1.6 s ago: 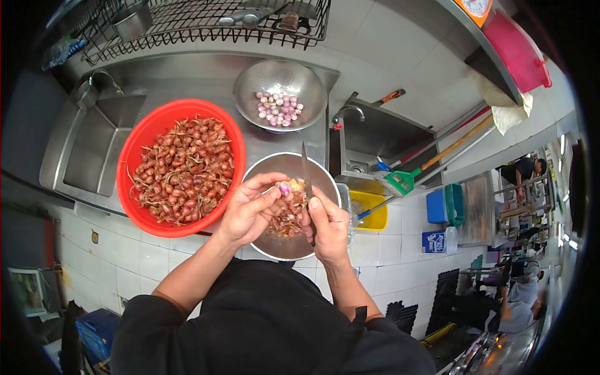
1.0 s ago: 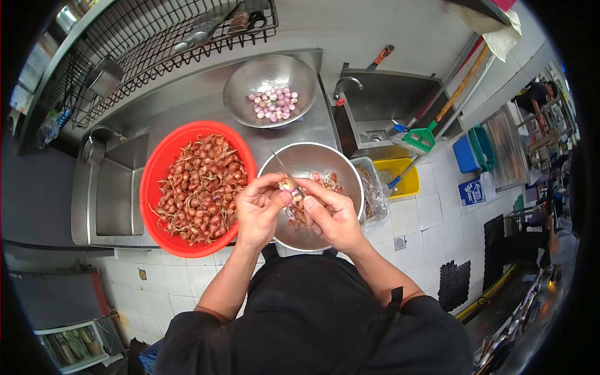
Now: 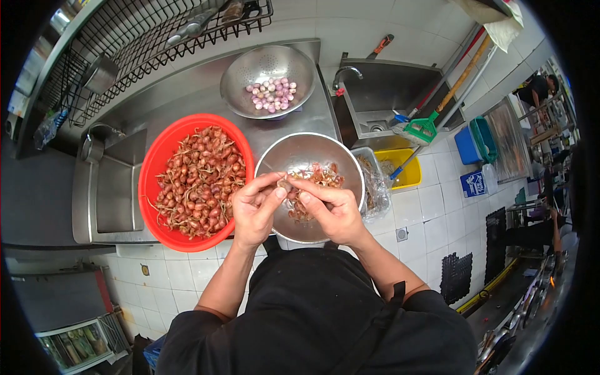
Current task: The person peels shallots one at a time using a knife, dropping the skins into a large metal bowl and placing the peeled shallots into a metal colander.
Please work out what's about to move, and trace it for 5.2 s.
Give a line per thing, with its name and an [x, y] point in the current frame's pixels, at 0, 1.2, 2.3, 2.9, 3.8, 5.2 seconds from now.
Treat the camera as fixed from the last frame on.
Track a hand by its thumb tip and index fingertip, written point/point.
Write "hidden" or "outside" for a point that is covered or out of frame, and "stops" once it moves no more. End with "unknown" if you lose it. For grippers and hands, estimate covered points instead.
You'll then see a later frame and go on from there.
small knife with black handle: [290, 186] [320, 176] [296, 180] [302, 173] [315, 187] [310, 163]
small purple shallot: [283, 185] [251, 114] hidden hidden hidden hidden
small reddish-purple shallot: hidden hidden [287, 180] [302, 184] [285, 177] [291, 175]
left hand: [279, 189]/[280, 171] [254, 110]/[246, 101] [282, 178]/[284, 166] [300, 188]/[295, 174] [277, 174]/[280, 165] [287, 178]/[285, 163]
right hand: [305, 195]/[293, 176] [324, 184]/[324, 197] [307, 193]/[301, 169] [313, 188]/[310, 166] [317, 192]/[312, 176] [318, 182]/[309, 170]

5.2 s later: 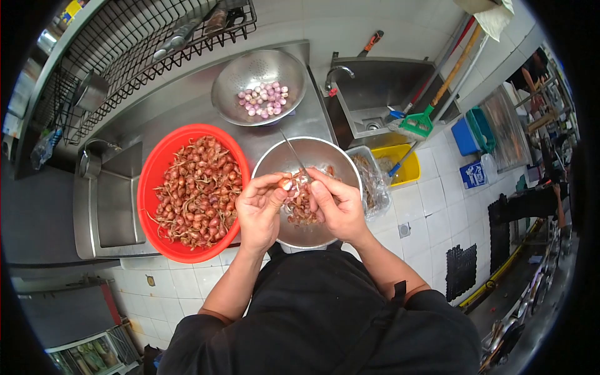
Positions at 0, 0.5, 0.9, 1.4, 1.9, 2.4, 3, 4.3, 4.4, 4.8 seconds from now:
small knife with black handle: [304, 171] [312, 171] [307, 183] [284, 189] [290, 193] [287, 195] [286, 195] [285, 190] [288, 190] [294, 191]
right hand: [313, 189]/[303, 177] [319, 185]/[313, 173] [319, 192]/[319, 194] [301, 202]/[306, 200] [304, 206]/[308, 207] [298, 208]/[294, 177] [297, 207]/[288, 183] [298, 204]/[289, 182] [302, 201]/[293, 179] [306, 196]/[289, 180]

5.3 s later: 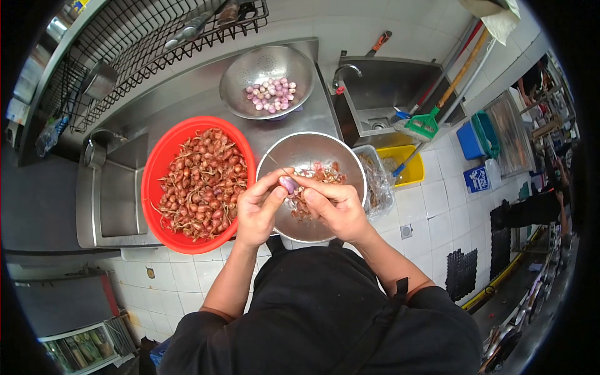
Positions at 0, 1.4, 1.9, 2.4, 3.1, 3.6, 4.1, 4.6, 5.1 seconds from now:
small knife with black handle: [293, 180] [293, 196] [303, 181] [289, 188] [289, 189] [302, 173] [307, 175] [340, 180] [347, 169]
small reddish-purple shallot: [288, 184] [283, 186] [283, 184] [282, 179] [283, 181] [283, 178] [301, 179] [319, 176] [327, 179]
left hand: [282, 187]/[286, 168] [282, 189]/[279, 171] [277, 186]/[282, 169] [277, 185]/[275, 174] [282, 188]/[283, 165] [280, 187]/[278, 163] [297, 186]/[295, 165] [319, 180]/[314, 163] [323, 182]/[316, 167]
right hand: [307, 195]/[295, 176] [306, 202]/[298, 177] [312, 188]/[301, 171] [301, 199]/[294, 173] [303, 198]/[291, 176] [311, 189]/[300, 171] [321, 189]/[310, 169] [355, 190]/[339, 164] [355, 177]/[340, 162]

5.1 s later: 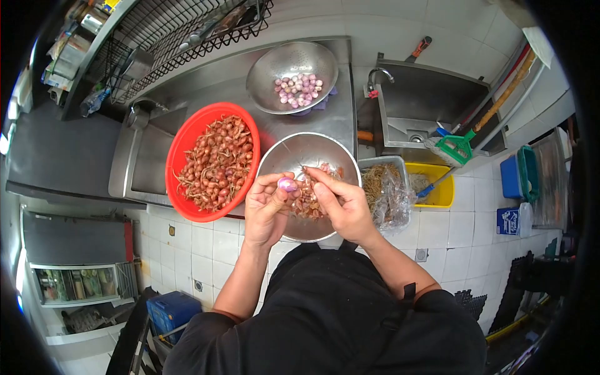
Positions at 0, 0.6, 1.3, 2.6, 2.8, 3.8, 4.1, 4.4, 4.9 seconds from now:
small knife with black handle: [312, 179] [261, 175] [296, 176] [278, 184] [277, 183] [264, 179] [298, 182] [296, 186] [262, 187]
small reddish-purple shallot: [287, 185] [258, 175] hidden hidden hidden hidden hidden hidden hidden
small pale shallot: hidden hidden hidden [241, 173] [268, 176] [261, 176] [257, 168] [262, 171] [264, 183]
left hand: [281, 187]/[280, 171] [255, 179]/[253, 164] [244, 119]/[240, 103] [241, 167]/[244, 158] [265, 171]/[267, 162] [258, 181]/[258, 170] [248, 167]/[259, 156] [254, 172]/[262, 162] [261, 185]/[260, 170]
right hand: [316, 190]/[308, 171] [270, 187]/[265, 166] [297, 183]/[301, 197] [283, 191]/[283, 181] [273, 190]/[274, 172] [269, 181]/[261, 177] [302, 190]/[308, 181] [297, 193]/[306, 182] [262, 196]/[269, 178]

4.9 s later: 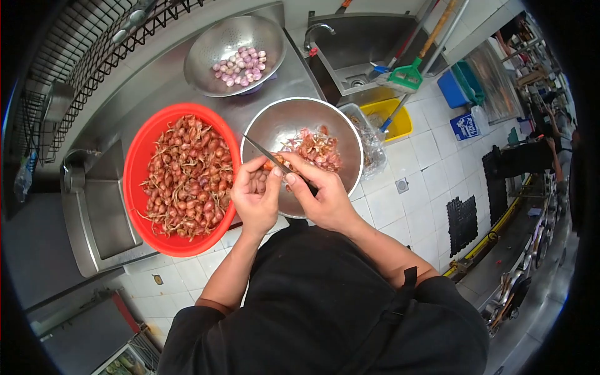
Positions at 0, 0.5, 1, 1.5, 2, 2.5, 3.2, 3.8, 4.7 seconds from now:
small knife with black handle: [281, 167] [284, 158] [306, 152] [289, 175] [285, 167] [284, 155] [272, 166] [271, 167] [282, 156]
small pale shallot: [277, 163] [275, 162] [268, 161] [280, 166] [277, 161] [266, 160] stops
left hand: [275, 166]/[265, 151] [274, 166]/[271, 145] [257, 167]/[262, 146] [280, 174]/[274, 151] [276, 168]/[277, 139] [260, 167]/[267, 140] [271, 169]/[267, 145] [265, 163]/[261, 140] [267, 166]/[260, 141]
right hand: [289, 176]/[284, 154] [295, 164]/[283, 153] [316, 162]/[316, 148] [301, 185]/[292, 158] [300, 176]/[287, 154] [294, 164]/[279, 150] [287, 177]/[276, 151] [285, 179]/[276, 150] [295, 171]/[284, 144]

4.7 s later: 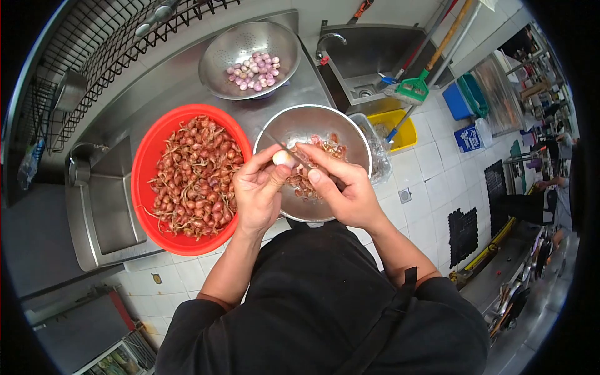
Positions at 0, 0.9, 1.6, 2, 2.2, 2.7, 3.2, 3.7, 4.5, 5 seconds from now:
small knife with black handle: [301, 159] [300, 163] [292, 176] [308, 172] [309, 153] [283, 171] [300, 164] [330, 147] [348, 160] [323, 136]
small pale shallot: [283, 159] [287, 166] [287, 167] [284, 171] [279, 167] [273, 172] [277, 158] [312, 149] [333, 157] [287, 149]
left hand: [285, 168]/[279, 144] [284, 170]/[282, 144] [288, 173]/[279, 147] [282, 174]/[275, 148] [273, 172]/[269, 143] [275, 177]/[271, 155] [272, 163]/[270, 148] [312, 153]/[301, 140] [333, 163]/[323, 143] [278, 149]/[283, 139]
right hand: [314, 174]/[303, 148] [312, 174]/[299, 154] [308, 187]/[299, 157] [312, 173]/[300, 156] [317, 162]/[308, 146] [298, 183]/[286, 160] [312, 177]/[304, 147] [344, 157]/[329, 138] [363, 165]/[345, 141] [330, 145]/[320, 138]

